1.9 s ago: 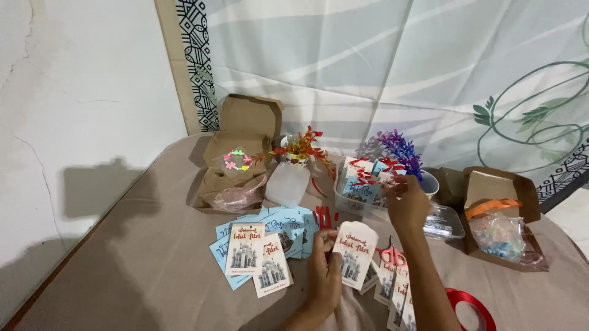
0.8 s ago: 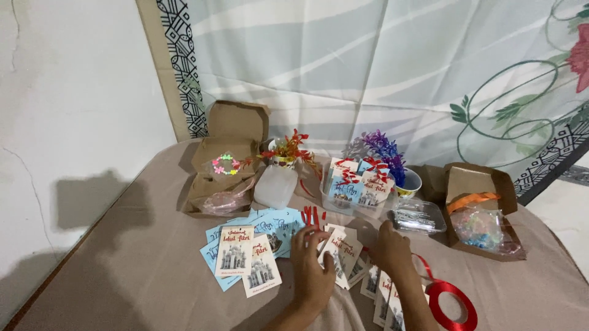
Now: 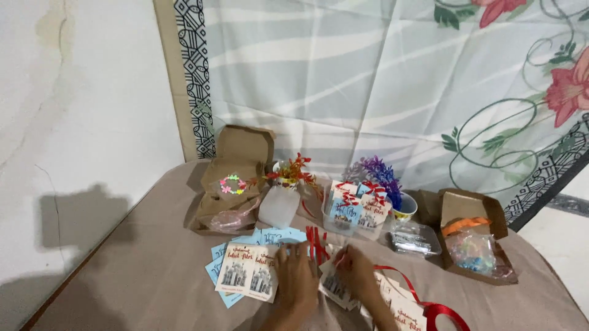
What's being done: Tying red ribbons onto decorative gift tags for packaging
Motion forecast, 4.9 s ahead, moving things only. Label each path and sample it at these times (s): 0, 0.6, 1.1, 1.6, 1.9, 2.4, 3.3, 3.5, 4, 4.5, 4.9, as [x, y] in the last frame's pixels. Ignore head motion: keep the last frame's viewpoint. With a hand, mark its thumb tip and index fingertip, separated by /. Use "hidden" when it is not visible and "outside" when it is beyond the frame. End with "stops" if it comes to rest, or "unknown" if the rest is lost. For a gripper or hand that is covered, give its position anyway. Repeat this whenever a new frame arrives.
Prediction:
light blue gift tag with mosque print: [291, 239] [299, 255] [295, 274] [326, 253] [323, 241] [333, 286] [334, 290] stops
left hand: [310, 263]/[312, 246] [305, 256]/[280, 243] [283, 248]/[282, 241] [308, 241]/[300, 234] [303, 235]/[298, 221] [320, 271]/[317, 247] [320, 275]/[328, 255] [317, 274]/[328, 254] [322, 274]/[326, 256] stops

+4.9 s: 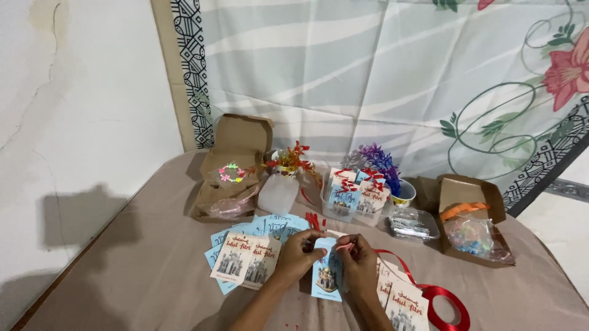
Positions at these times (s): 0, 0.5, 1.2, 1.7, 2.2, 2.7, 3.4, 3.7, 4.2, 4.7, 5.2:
light blue gift tag with mosque print: [327, 269] [323, 272] [328, 278] [323, 278] [322, 276] [327, 281] [327, 263] [321, 259] [319, 259] [319, 258] [323, 260]
small pink-handled scissors: [345, 246] [343, 247] [343, 247] [344, 245] [342, 247] [338, 249] [349, 245] [336, 254] [331, 259] [329, 256] [345, 250]
left hand: [324, 255]/[326, 238] [322, 255]/[325, 244] [325, 258]/[324, 251] [323, 258]/[323, 251] [326, 253]/[326, 249] [322, 251]/[324, 253] [320, 248]/[320, 240] [316, 245]/[315, 235] [319, 246]/[316, 237] [317, 243]/[315, 235] [314, 240]/[317, 243]
right hand: [339, 248]/[338, 245] [339, 250]/[336, 246] [337, 251]/[337, 244] [337, 252]/[334, 243] [336, 253]/[334, 246] [330, 255]/[329, 247] [343, 250]/[352, 230] [329, 258]/[337, 243] [321, 264]/[332, 250] [325, 264]/[330, 251] [338, 258]/[344, 245]

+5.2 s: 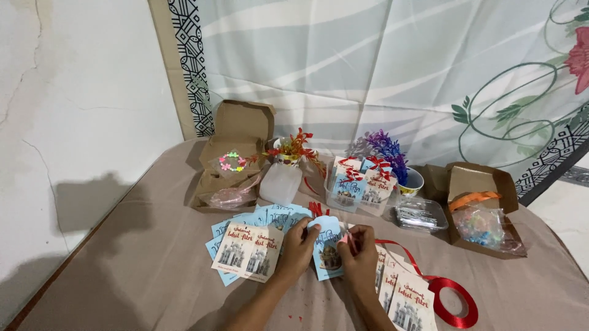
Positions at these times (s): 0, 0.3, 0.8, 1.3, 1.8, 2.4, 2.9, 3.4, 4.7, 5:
small pink-handled scissors: [349, 238] [348, 238] [336, 242] [350, 240] [341, 240] [336, 245] stops
right hand: [342, 246]/[348, 233] [342, 245]/[349, 231] [332, 250]/[337, 235] [345, 247]/[353, 224] [338, 252]/[341, 227] [328, 249]/[335, 239] [328, 256]/[334, 239] [328, 255]/[336, 241] stops

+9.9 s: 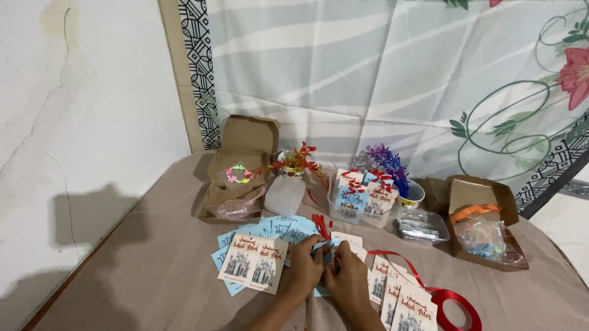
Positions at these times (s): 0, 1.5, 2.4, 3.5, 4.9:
light blue gift tag with mosque print: [324, 263] [324, 262] [327, 262] [331, 279] [334, 295]
small pink-handled scissors: [334, 259] [334, 261] [355, 249] [376, 251] [351, 250]
left hand: [319, 253]/[327, 244] [322, 248]/[321, 241] [318, 241]/[318, 240] [328, 257]/[331, 245] [343, 266]/[344, 250]
right hand: [331, 265]/[336, 256] [329, 269]/[336, 258] [349, 257]/[362, 243] [376, 256]/[377, 245] [347, 256]/[349, 251]

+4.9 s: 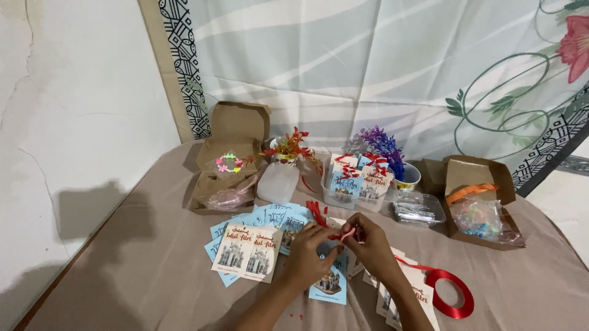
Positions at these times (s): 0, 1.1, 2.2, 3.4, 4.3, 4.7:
small pink-handled scissors: [347, 234] [377, 234] hidden [387, 232] stops
short piece of red ribbon: hidden hidden [346, 242] [338, 233] [339, 237] [334, 240]
left hand: [339, 249]/[339, 234] [330, 245]/[331, 240] [335, 249]/[335, 250] [329, 233]/[331, 232] [334, 241]/[334, 235] [333, 237]/[330, 233]
right hand: [343, 240]/[345, 234] [363, 236]/[365, 234] [369, 222]/[366, 233] [349, 234]/[345, 234] [347, 231]/[342, 233] [345, 232]/[340, 232]

